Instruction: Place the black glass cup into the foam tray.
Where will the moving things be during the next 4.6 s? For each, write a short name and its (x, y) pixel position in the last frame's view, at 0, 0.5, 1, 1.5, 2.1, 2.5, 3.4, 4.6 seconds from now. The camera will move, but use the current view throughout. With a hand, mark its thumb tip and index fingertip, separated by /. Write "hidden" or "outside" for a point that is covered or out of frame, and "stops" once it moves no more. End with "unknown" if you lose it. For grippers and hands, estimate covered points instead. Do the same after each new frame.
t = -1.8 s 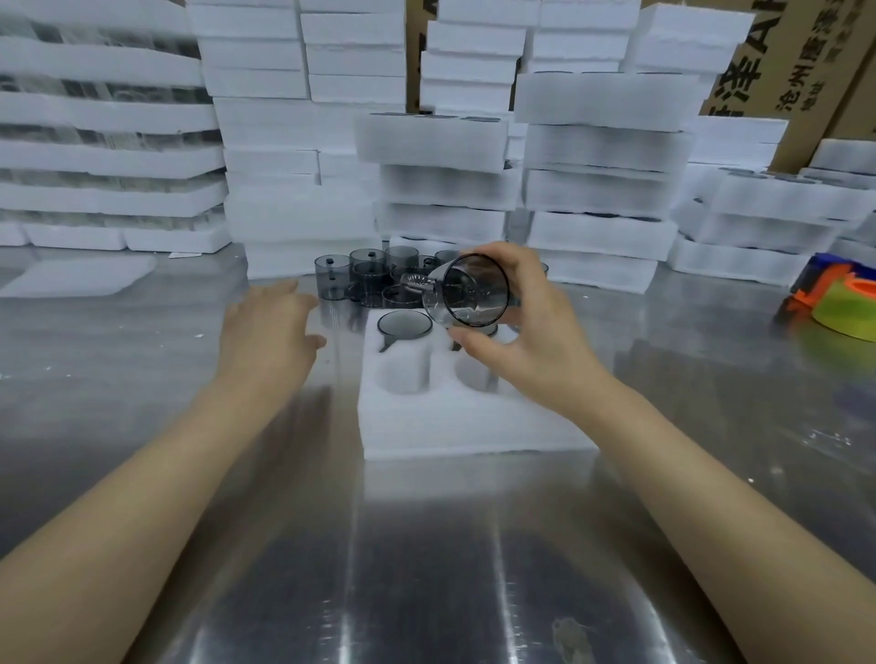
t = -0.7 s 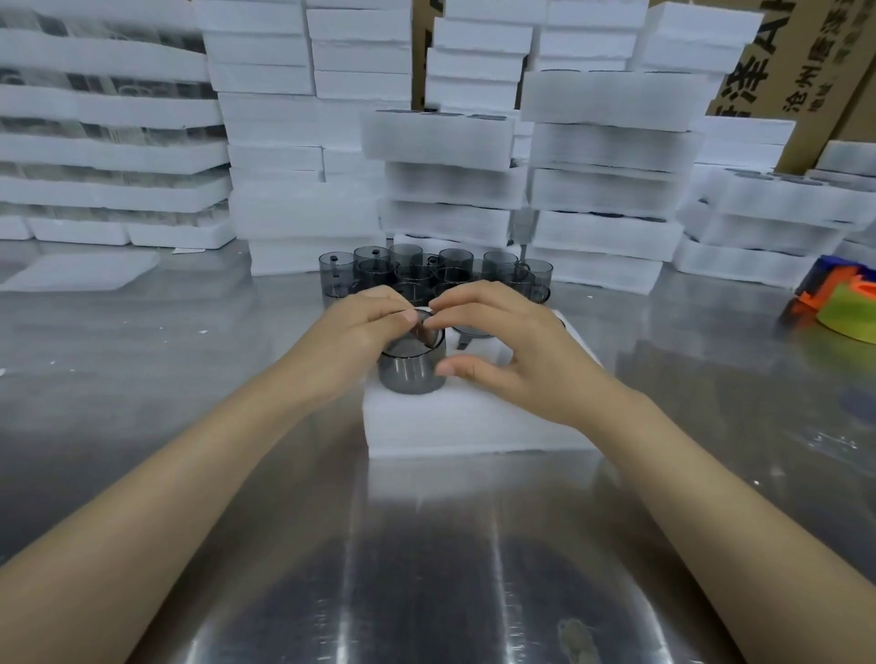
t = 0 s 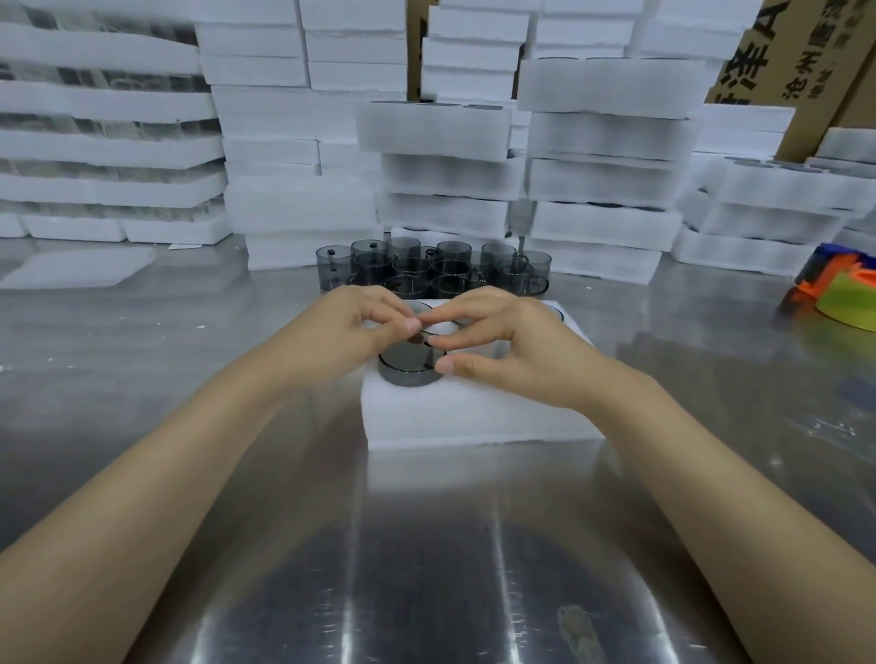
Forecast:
black glass cup: hidden hidden hidden hidden (484, 261) (483, 258) (487, 268) (494, 332)
left hand: (421, 323)/(431, 338) (428, 339)/(435, 337) (425, 326)/(381, 280) (428, 327)/(385, 273) (426, 326)/(402, 273) (428, 333)/(407, 284) stops
right hand: (435, 359)/(425, 342) (441, 357)/(423, 352) (515, 286)/(493, 263) (482, 292)/(466, 285) (517, 265)/(506, 258) (502, 275)/(495, 275) (465, 315)/(488, 248) (470, 346)/(488, 301)

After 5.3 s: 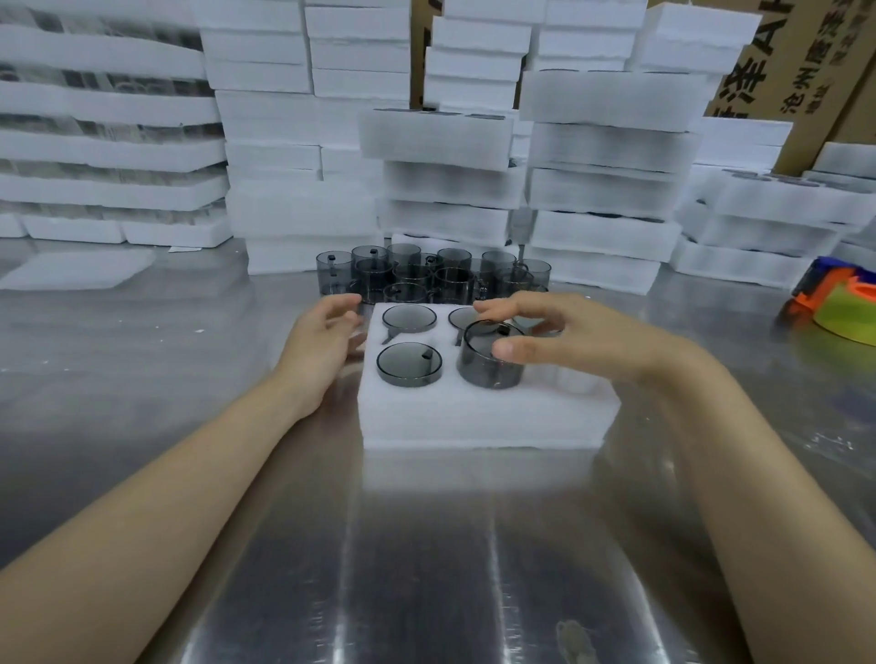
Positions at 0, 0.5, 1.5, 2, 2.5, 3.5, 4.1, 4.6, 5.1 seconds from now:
black glass cup: (491, 355) (487, 362) (474, 336) stops
black glass cup: hidden hidden (309, 282) (388, 252) (468, 308) (528, 311) (526, 324) (525, 329) (523, 338)
white foam tray: (483, 383) (483, 383) (464, 370) (455, 354) stops
left hand: (351, 312)/(362, 299) (396, 277)/(379, 293) (311, 291)/(300, 279) (382, 277)/(386, 271) (464, 338)/(482, 296) (482, 394)/(480, 323) (472, 386)/(472, 330) stops
right hand: (490, 354)/(467, 327) (490, 381)/(456, 337) (475, 414)/(458, 319) (466, 348)/(460, 310) (470, 338)/(475, 256) (505, 308)/(529, 269) (503, 339)/(511, 292) (511, 344)/(513, 290) (506, 391)/(508, 308)

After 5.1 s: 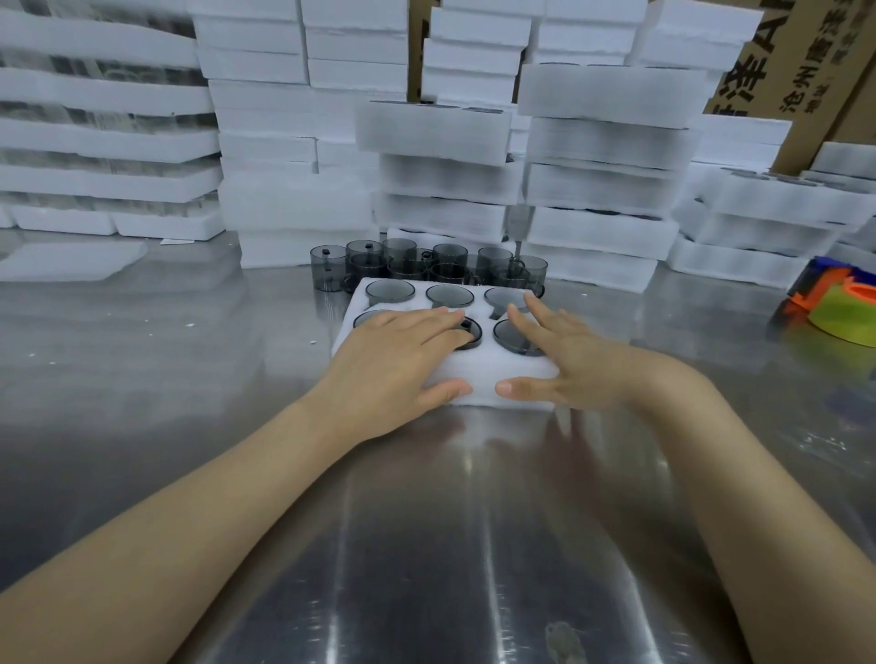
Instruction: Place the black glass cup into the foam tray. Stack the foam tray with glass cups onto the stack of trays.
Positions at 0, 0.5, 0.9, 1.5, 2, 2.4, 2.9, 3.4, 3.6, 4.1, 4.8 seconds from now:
black glass cup: (519, 335) (606, 327) (693, 319) stops
white foam tray: (452, 346) (445, 347) (546, 361) (658, 327) (654, 312) stops
white foam tray: (296, 199) (296, 199) (296, 199) (296, 199) (296, 199) (296, 199) (296, 199) (296, 199) (296, 199) (303, 194) (258, 116)
left hand: (467, 382)/(466, 328) (349, 274)/(383, 277) (296, 278)/(350, 295) (332, 296)/(358, 292) (351, 307)/(363, 296) (289, 299)/(300, 279) (251, 237)/(201, 234) (280, 214)/(250, 204) (276, 216)/(232, 187) (262, 245)/(259, 181) (288, 243)/(269, 244)
right hand: (500, 389)/(503, 305) (447, 388)/(442, 333) (560, 377)/(578, 348) (633, 323)/(650, 302) (628, 312)/(633, 302) (560, 316)/(551, 279) (462, 349)/(442, 342) (453, 347)/(436, 349) (454, 347)/(436, 352) (456, 348)/(438, 354) (467, 333)/(444, 335)

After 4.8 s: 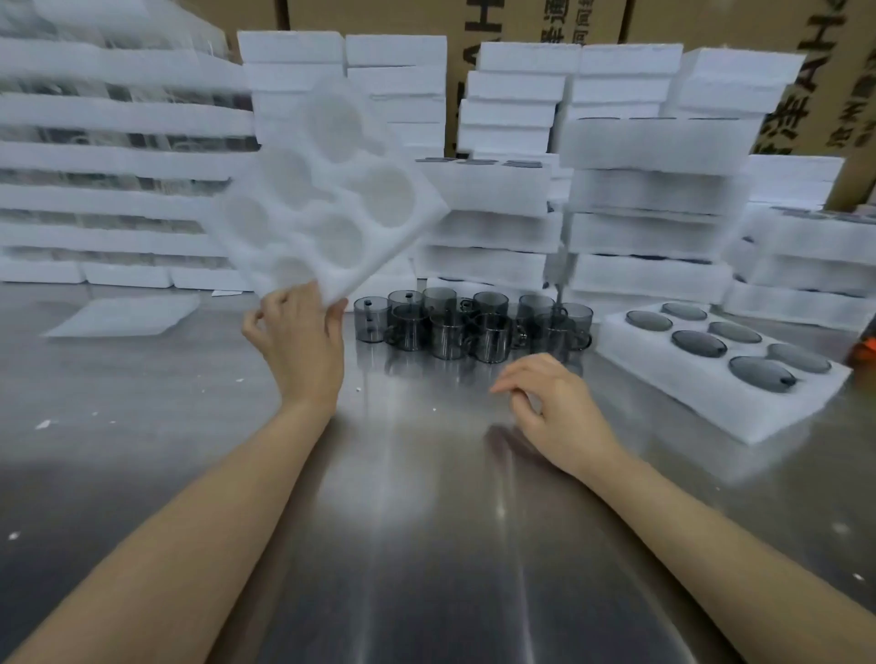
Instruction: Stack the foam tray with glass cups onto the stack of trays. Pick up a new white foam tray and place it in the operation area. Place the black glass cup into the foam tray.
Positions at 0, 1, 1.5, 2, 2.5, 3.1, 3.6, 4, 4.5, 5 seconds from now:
white foam tray: (323, 196) (481, 407) (487, 426) (495, 435) (558, 421) stops
black glass cup: (554, 338) (554, 338) (570, 339) (592, 333) (502, 318) (486, 342) (481, 349) (477, 348) (473, 362) (477, 362)
left hand: (336, 300)/(318, 302) (382, 345)/(405, 335) (389, 389)/(424, 351) (400, 389)/(433, 360) (455, 397)/(456, 330) (453, 398)/(461, 343) (453, 396)/(457, 345) (454, 394)/(458, 342) (380, 350)/(374, 332) (393, 328)/(389, 334)
right hand: (517, 392)/(493, 394) (605, 360)/(588, 350) (582, 354)/(567, 317) (603, 353)/(609, 343) (492, 351)/(508, 284) (506, 356)/(496, 341) (491, 350)/(492, 359) (477, 362)/(459, 323) (443, 389)/(448, 355) (447, 389)/(448, 353)

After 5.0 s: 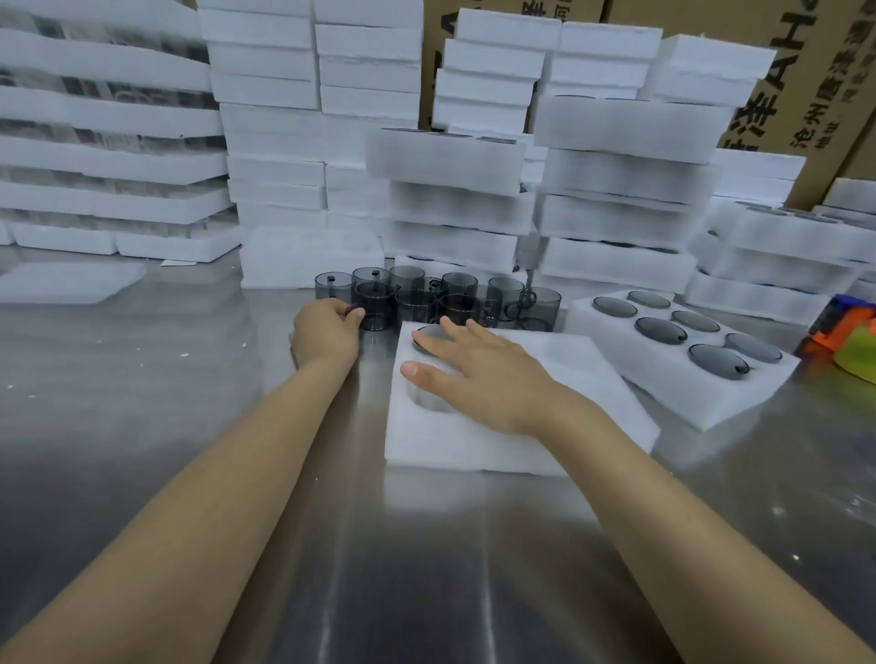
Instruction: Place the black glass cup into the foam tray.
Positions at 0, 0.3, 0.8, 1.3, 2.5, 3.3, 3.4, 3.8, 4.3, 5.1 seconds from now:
black glass cup: (375, 305) (376, 291) (463, 292) (466, 302) (513, 329) (501, 346) (471, 336) stops
black glass cup: (334, 288) (334, 288) (334, 288) (334, 288) (334, 288) (334, 288) (334, 288) (336, 292) (315, 309) (434, 313)
left hand: (355, 305)/(352, 311) (369, 307)/(367, 310) (441, 339)/(437, 315) (448, 348)/(450, 341) (430, 352)/(420, 312) (354, 331)/(355, 309) (337, 328)/(330, 304) (341, 294)/(329, 273) (333, 309)/(318, 282) (418, 323)/(437, 290)
right hand: (405, 367)/(410, 331) (422, 340)/(417, 336) (471, 332)/(477, 257) (432, 331)/(474, 254) (505, 324)/(508, 300) (482, 352)/(482, 334) (490, 343)/(482, 329) (517, 329)/(501, 297) (514, 329)/(503, 319) (486, 353)/(483, 270)

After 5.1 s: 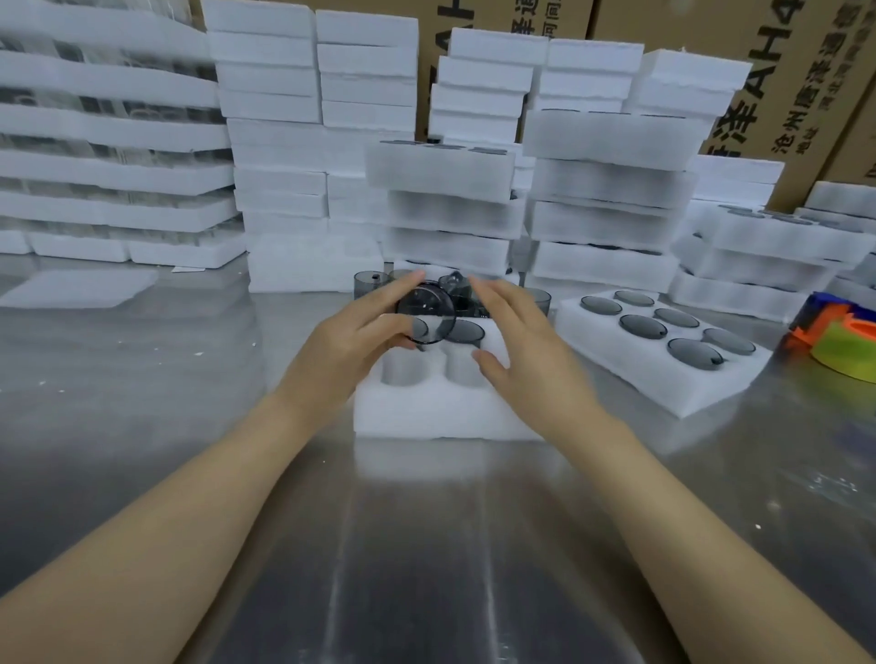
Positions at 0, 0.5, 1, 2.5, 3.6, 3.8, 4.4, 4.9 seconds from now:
black glass cup: (427, 309) (440, 320) (535, 282) (516, 332) (514, 327) (514, 327) (514, 327) hidden
black glass cup: (371, 285) (371, 285) (371, 285) (371, 285) (371, 285) (374, 290) (359, 293) (363, 268)
left hand: (414, 320)/(431, 290) (424, 327)/(434, 282) (369, 301)/(376, 282) (377, 327)/(389, 312) (378, 310)/(376, 305) (380, 292)/(375, 316) (359, 298)/(352, 293) (350, 302)/(366, 294)
right hand: (478, 347)/(473, 272) (461, 356)/(458, 281) (556, 304)/(554, 283) (533, 332)/(526, 327) (483, 349)/(472, 349) (484, 351)/(470, 347) (484, 349)/(469, 343) (483, 350)/(468, 330)

